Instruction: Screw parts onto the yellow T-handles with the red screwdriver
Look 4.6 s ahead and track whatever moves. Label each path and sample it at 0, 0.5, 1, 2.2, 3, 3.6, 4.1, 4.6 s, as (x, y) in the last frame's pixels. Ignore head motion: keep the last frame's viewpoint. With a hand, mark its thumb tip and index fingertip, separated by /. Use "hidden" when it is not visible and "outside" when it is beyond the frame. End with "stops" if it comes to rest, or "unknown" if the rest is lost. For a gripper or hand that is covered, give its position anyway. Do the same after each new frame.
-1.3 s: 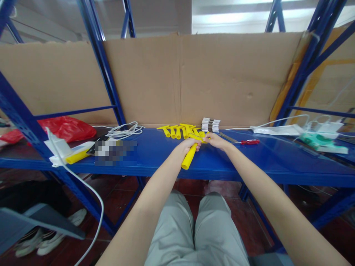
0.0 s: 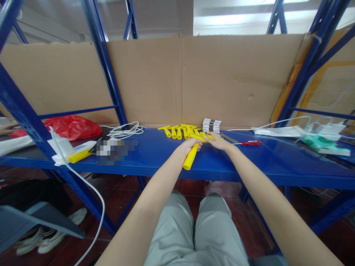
red screwdriver: (245, 143) (245, 143) (244, 144) (237, 140) (236, 139) (237, 134) stops
right hand: (204, 137)/(204, 134) (245, 131)/(242, 130) (241, 144)/(241, 143) (235, 139)/(235, 138) (232, 139)/(233, 138) (235, 135)/(235, 133) (237, 133)/(234, 128) (233, 134)/(231, 131)

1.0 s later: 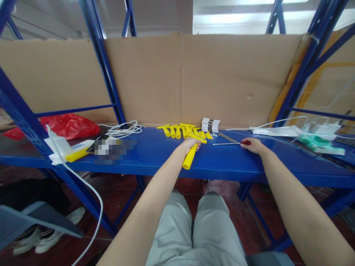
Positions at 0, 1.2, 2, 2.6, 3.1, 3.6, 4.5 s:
yellow T-handle: (191, 153) (191, 153) (192, 153) (192, 153) (193, 154) (191, 154) (181, 154)
red screwdriver: (242, 143) (236, 139) (234, 138) (236, 133) (236, 130) (234, 132) (225, 143)
left hand: (200, 143)/(202, 141) (202, 142)/(201, 140) (201, 143)/(201, 142) (201, 143)/(201, 141) (200, 143)/(201, 142) (197, 143)/(199, 142) (189, 143)/(189, 145)
right hand: (239, 143)/(239, 142) (233, 139)/(234, 138) (231, 139)/(232, 137) (233, 134)/(233, 132) (235, 132)/(233, 128) (232, 133)/(229, 131) (223, 143)/(224, 140)

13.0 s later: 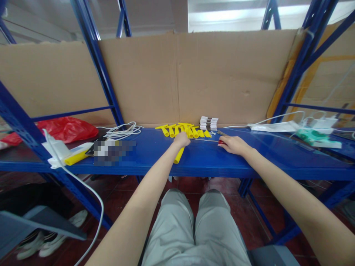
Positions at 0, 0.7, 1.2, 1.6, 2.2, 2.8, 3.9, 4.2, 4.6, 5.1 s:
red screwdriver: (221, 142) (221, 142) (220, 142) (220, 143) (224, 141) (231, 140) stops
right hand: (219, 143)/(220, 143) (218, 143)/(219, 142) (219, 144)/(220, 144) (219, 143)/(220, 143) (222, 142)/(222, 142) (234, 141)/(230, 140) (238, 139)/(231, 138) (237, 137)/(232, 137) (234, 137)/(229, 137) (234, 137)/(228, 137)

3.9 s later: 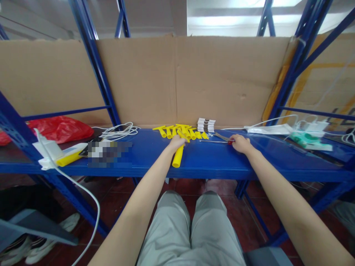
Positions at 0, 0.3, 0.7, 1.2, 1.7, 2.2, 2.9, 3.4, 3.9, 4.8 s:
small metal screw: hidden hidden hidden hidden hidden hidden hidden hidden (207, 136) (200, 141)
left hand: (186, 141)/(187, 141) (185, 140)/(186, 137) (189, 146)/(187, 139) (189, 146)/(187, 139) (189, 146)/(188, 140) (189, 146)/(187, 139) (190, 146)/(188, 138) (190, 146)/(188, 138) (192, 146)/(195, 142) (194, 149)/(198, 143)
right hand: (234, 141)/(228, 140) (234, 139)/(229, 139) (231, 139)/(225, 139) (230, 139)/(225, 139) (225, 137)/(220, 135) (213, 138)/(207, 137) (212, 139)/(208, 139) (210, 141)/(211, 141) (205, 137)/(205, 139) (200, 143)/(200, 145)

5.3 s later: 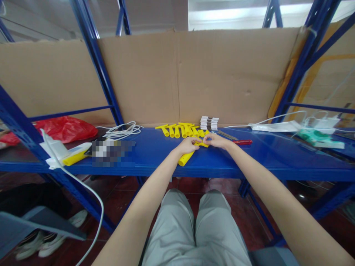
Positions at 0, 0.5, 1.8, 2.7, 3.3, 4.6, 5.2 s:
yellow T-handle: (189, 153) (189, 153) (189, 153) (189, 152) (188, 152) (190, 154) (208, 145)
small metal screw: (204, 140) (204, 139) (206, 137) (214, 136) (216, 140) (207, 138) hidden
right hand: (204, 142)/(203, 144) (204, 142)/(203, 142) (205, 140)/(205, 137) (214, 138)/(212, 138) (218, 142)/(216, 142) (208, 141)/(208, 138) (208, 142)/(207, 140)

